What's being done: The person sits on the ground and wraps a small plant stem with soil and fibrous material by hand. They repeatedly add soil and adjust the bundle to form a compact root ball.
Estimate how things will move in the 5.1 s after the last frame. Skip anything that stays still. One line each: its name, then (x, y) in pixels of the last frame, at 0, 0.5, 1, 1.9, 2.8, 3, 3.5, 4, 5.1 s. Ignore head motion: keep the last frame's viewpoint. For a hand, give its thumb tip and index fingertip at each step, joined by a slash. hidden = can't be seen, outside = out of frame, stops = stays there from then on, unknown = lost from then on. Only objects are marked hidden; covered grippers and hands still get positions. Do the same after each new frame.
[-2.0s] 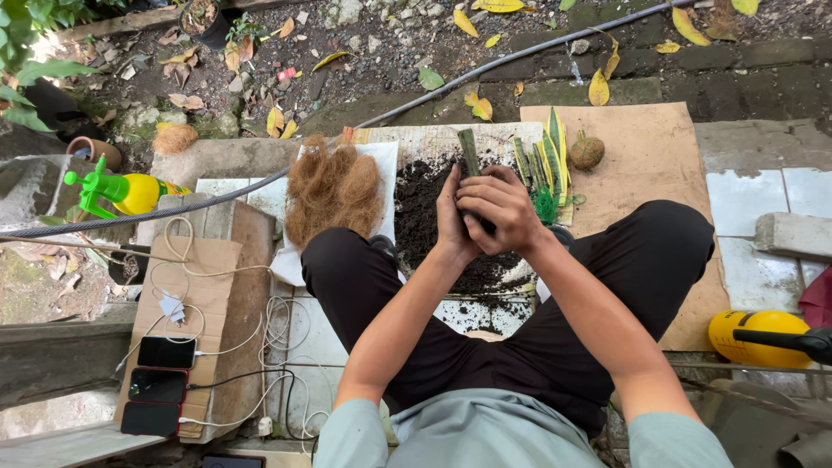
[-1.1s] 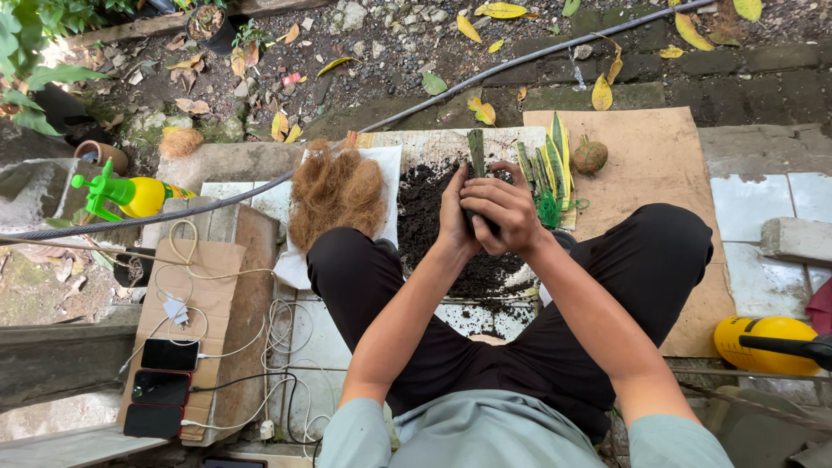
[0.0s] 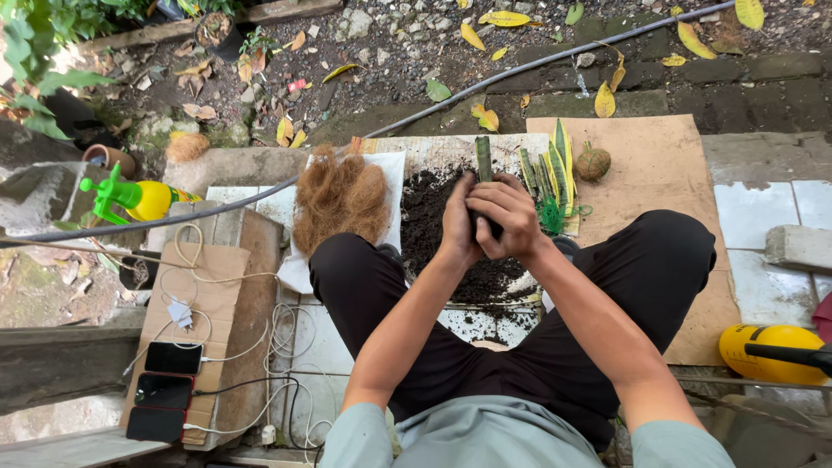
right hand: (477, 218)/(469, 198) (492, 202)/(478, 189) (481, 216)/(479, 205) (476, 224)/(470, 208) (475, 225)/(473, 209) (474, 224)/(472, 208) (476, 214)/(474, 188) (490, 211)/(487, 193) (489, 217)/(484, 204)

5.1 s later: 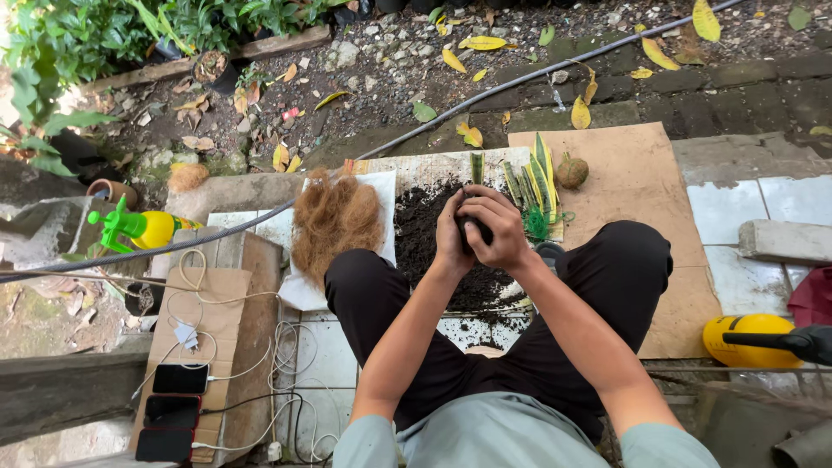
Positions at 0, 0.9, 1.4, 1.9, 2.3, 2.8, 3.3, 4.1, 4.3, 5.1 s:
soil ball with green plant cutting: (476, 227) (480, 213) (477, 209) (471, 216) (466, 211) (470, 226) (463, 215) (464, 218) (471, 227) (463, 228)
left hand: (455, 193)/(472, 192) (458, 182)/(488, 196) (446, 171)/(474, 183) (449, 183)/(470, 185) (436, 179)/(460, 180) (436, 182)/(470, 194) (433, 174)/(465, 185) (429, 177)/(470, 186) (437, 183)/(463, 198) (430, 187)/(464, 194)
right hand: (469, 221)/(464, 210) (486, 195)/(474, 188) (461, 206)/(462, 184) (460, 212)/(458, 197) (461, 202)/(457, 190) (459, 221)/(455, 214) (452, 221)/(449, 193) (443, 238)/(446, 203) (451, 217)/(452, 210) (446, 217)/(444, 211)

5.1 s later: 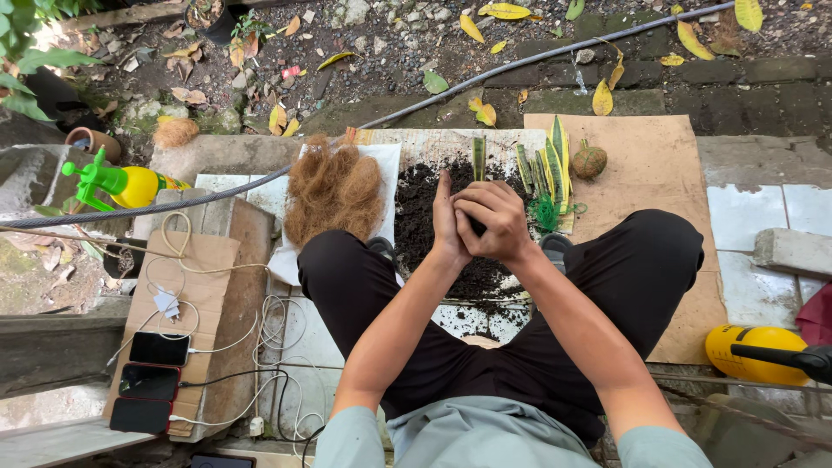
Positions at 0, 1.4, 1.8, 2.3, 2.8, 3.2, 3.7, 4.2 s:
soil ball with green plant cutting: (474, 220) (484, 223) (480, 213) (489, 219) (489, 227) (488, 209) (479, 200) (478, 164)
left hand: (441, 173)/(478, 183) (467, 172)/(481, 184) (449, 165)/(477, 173) (455, 174)/(489, 190) (452, 173)/(484, 184) (456, 165)/(489, 174) (463, 171)/(481, 171) (451, 134)/(477, 125)
right hand: (458, 208)/(457, 202) (470, 219)/(470, 209) (464, 224)/(468, 198) (481, 206)/(474, 206) (470, 222)/(467, 211) (494, 195)/(480, 189) (518, 145)/(510, 146) (501, 206)/(509, 185)

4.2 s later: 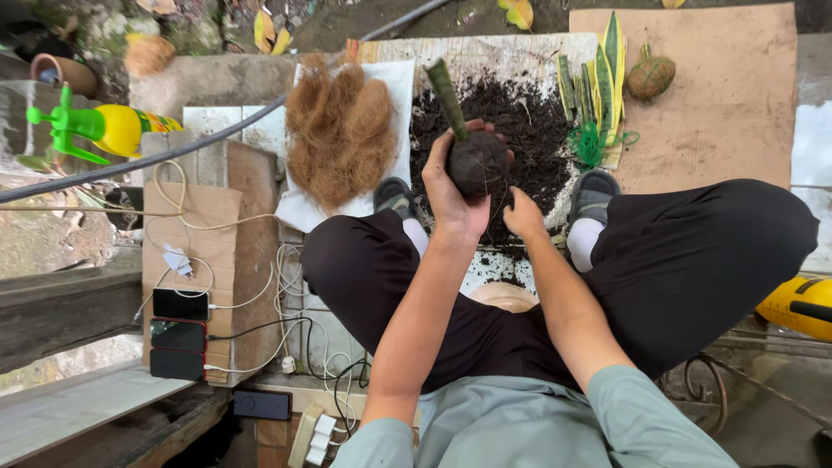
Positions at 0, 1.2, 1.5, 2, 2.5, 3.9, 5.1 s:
soil ball with green plant cutting: (477, 164) (493, 209) (489, 215) (479, 214) (499, 217) (491, 212) (488, 207)
left hand: (448, 133)/(475, 124) (457, 185)/(478, 178) (460, 191)/(484, 187) (449, 195)/(473, 189) (475, 193)/(493, 193) (477, 183)/(494, 193) (481, 190)/(484, 184)
right hand: (505, 204)/(512, 183) (504, 208)/(501, 188) (523, 202)/(493, 193) (517, 180)/(503, 184) (515, 160)/(506, 161) (495, 198)/(493, 166) (506, 185)/(484, 166)

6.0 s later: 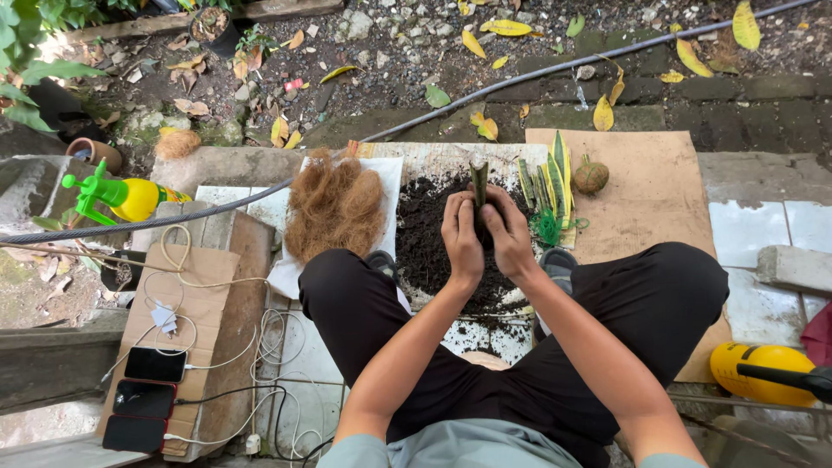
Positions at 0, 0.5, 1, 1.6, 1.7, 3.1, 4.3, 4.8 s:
left hand: (466, 202)/(480, 200) (453, 194)/(473, 193) (460, 195)/(476, 198) (459, 194)/(480, 197) (456, 196)/(477, 197) (464, 195)/(482, 197) (451, 204)/(476, 208) (468, 191)/(497, 184)
right hand: (485, 208)/(474, 192) (496, 205)/(481, 175) (497, 205)/(485, 177) (490, 204)/(481, 179) (490, 202)/(477, 179) (499, 201)/(481, 184) (475, 214)/(468, 197) (514, 179)/(494, 171)

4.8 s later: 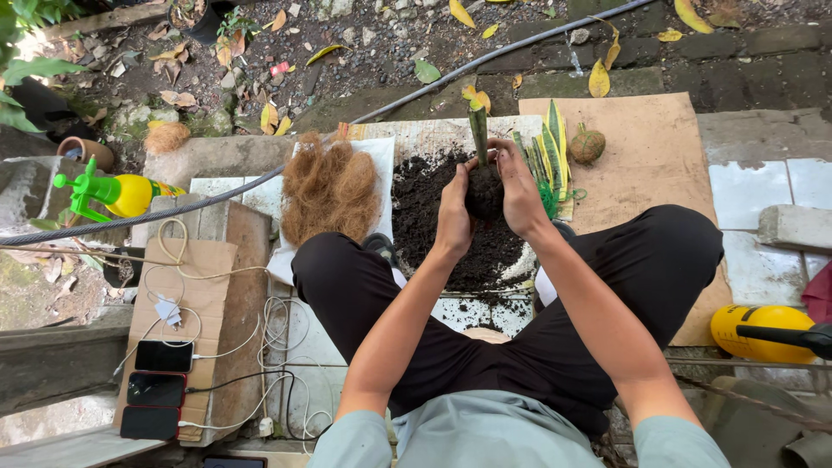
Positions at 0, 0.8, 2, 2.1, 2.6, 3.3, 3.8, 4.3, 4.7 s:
soil ball with green plant cutting: (485, 191) (480, 188) (471, 198) (469, 195) (472, 202) (481, 201) stops
left hand: (457, 167)/(488, 159) (455, 162)/(480, 167) (444, 159)/(468, 161) (442, 163)/(464, 162) (448, 166)/(468, 170) (456, 166)/(478, 172) stops
right hand: (503, 153)/(484, 145) (463, 196)/(484, 146) (465, 205)/(457, 172) (473, 204)/(458, 173) (466, 205)/(460, 188) (472, 201)/(472, 188) (479, 216)/(461, 185) (475, 216)/(465, 199) (473, 209)/(464, 198)

